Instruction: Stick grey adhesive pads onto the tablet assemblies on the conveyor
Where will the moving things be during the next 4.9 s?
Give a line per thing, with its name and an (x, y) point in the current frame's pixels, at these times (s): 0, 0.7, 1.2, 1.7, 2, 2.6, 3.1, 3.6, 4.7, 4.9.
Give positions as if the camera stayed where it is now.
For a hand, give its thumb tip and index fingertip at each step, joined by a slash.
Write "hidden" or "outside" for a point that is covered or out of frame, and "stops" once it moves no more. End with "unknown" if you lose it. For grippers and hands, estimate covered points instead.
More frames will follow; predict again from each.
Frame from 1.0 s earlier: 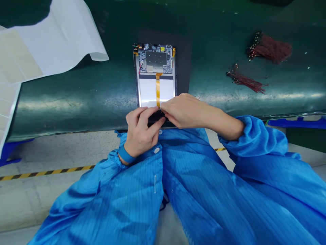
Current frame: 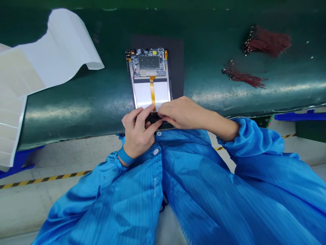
open tablet assembly on black foam tray: (150, 83) (149, 84) (150, 84) (149, 84) (149, 84) (140, 86) stops
curled white backing sheet with grey pads: (51, 56) (51, 56) (51, 56) (51, 56) (51, 56) (51, 56) (19, 49) (56, 118) (82, 146) (83, 144)
left hand: (150, 125)/(163, 121) (136, 129)/(146, 124) (139, 130)/(149, 126) (151, 130)/(161, 125) (154, 127)/(162, 121) (124, 115)/(128, 101) outside outside/(3, 113) (41, 135)/(47, 139) (46, 134)/(52, 141)
right hand: (164, 117)/(162, 117) (165, 116)/(164, 116) (165, 120)/(165, 120) (164, 119)/(163, 119) (163, 115)/(162, 116) (132, 71)/(126, 59) (1, 0)/outside outside (76, 114)/(72, 119) (77, 111)/(75, 118)

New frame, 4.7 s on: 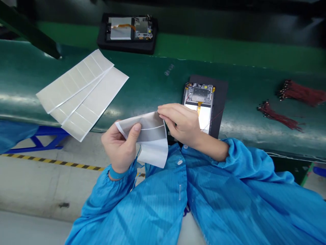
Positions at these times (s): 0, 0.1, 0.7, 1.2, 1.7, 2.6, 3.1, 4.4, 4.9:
curled white backing sheet with grey pads: (150, 138) (151, 137) (145, 116) (139, 98) stops
grey adhesive pad: (143, 122) (144, 121) (184, 107) (191, 131) (192, 130) stops
right hand: (164, 116)/(156, 119) (165, 115)/(158, 118) (198, 108)/(196, 112) (198, 130)/(198, 132) (199, 130)/(199, 133) (199, 130)/(199, 132) (199, 131)/(199, 132) (204, 130)/(200, 130) (205, 135)/(198, 131)

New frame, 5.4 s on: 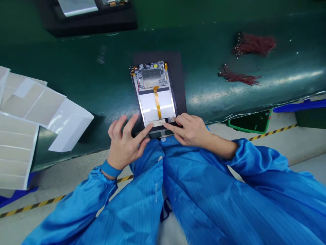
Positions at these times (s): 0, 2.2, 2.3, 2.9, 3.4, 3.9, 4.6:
open tablet assembly on black foam tray: (89, 10) (132, 76) (135, 77) (155, 82) stops
grey adhesive pad: (158, 124) outside outside outside outside outside hidden
thin red wire lead: hidden hidden hidden (219, 74) (208, 83) (201, 92) (174, 115)
left hand: (149, 138)/(154, 124) (140, 103)/(140, 94) unknown
right hand: (173, 131)/(163, 124) (239, 6)/(228, 10) (247, 51)/(238, 54) (220, 73)/(212, 78) (214, 83)/(204, 87) (203, 93)/(195, 95) (178, 113)/(179, 117)

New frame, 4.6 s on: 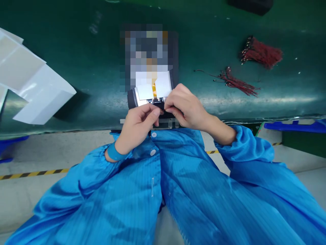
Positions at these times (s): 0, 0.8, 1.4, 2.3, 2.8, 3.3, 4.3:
open tablet assembly on black foam tray: (150, 71) (149, 70) (150, 71) (152, 71) (136, 65) stops
curled white backing sheet with grey pads: (33, 85) (33, 85) (33, 85) (33, 85) (33, 85) (29, 80) (58, 137)
thin red wire lead: (163, 109) (160, 102) (160, 101) (162, 101) hidden hidden hidden
left hand: (160, 111)/(160, 115) (148, 114)/(149, 106) (156, 115)/(161, 108) (156, 112)/(164, 106) (68, 115)/(7, 95) (76, 113)/(34, 96) (27, 109)/(34, 105)
right hand: (167, 108)/(168, 112) (166, 99)/(165, 104) (164, 101)/(163, 105) (167, 100)/(166, 104) (175, 73)/(175, 70) (30, 61)/(24, 45) (52, 97)/(50, 100)

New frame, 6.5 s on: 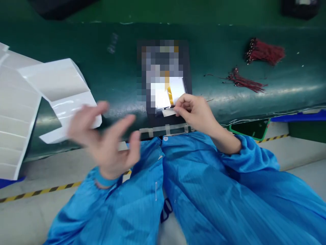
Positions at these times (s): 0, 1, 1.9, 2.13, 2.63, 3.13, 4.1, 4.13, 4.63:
open tablet assembly on black foam tray: (165, 79) (165, 79) (165, 79) (165, 79) (165, 79) (165, 83) outside stops
open tablet assembly on black foam tray: (61, 7) (61, 7) (61, 7) (61, 7) (61, 7) (61, 7) outside outside outside
grey adhesive pad: (169, 112) (167, 111) (170, 109) (170, 110) (169, 109) (167, 111) outside stops
right hand: (174, 109)/(177, 111) (174, 109)/(175, 110) (181, 105)/(178, 103) (184, 110)/(175, 107) (189, 116)/(177, 106) (175, 123)/(168, 110) outside outside (169, 31)/(176, 31)

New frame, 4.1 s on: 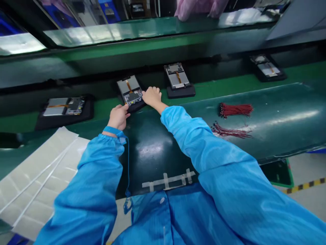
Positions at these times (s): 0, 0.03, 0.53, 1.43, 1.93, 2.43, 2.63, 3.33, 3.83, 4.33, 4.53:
open tablet assembly on black foam tray: (130, 91) (130, 90) (154, 101) (158, 145) (158, 145) (158, 145) (157, 146) (156, 141) (163, 146) stops
thin red wire lead: hidden hidden hidden (184, 142) (167, 167) (168, 160) (171, 139) (183, 152) (176, 131) (176, 169) (170, 170)
left hand: (127, 101)/(126, 103) (125, 100)/(126, 103) (141, 116)/(134, 111) (167, 166)/(167, 162) (164, 168)/(163, 169) (152, 178)/(148, 167) (152, 163)/(140, 148) (141, 147)/(128, 136) (152, 178)/(145, 162) (154, 185)/(153, 174) (159, 185)/(160, 177)
right hand: (142, 91)/(148, 90) (142, 90)/(148, 89) (163, 113)/(168, 110) (187, 141)/(187, 144) (173, 166)/(173, 170) (171, 159)/(172, 161) (172, 142)/(171, 141) (185, 152)/(185, 153) (175, 133)/(174, 135) (180, 168)/(181, 171) (176, 174)/(176, 176)

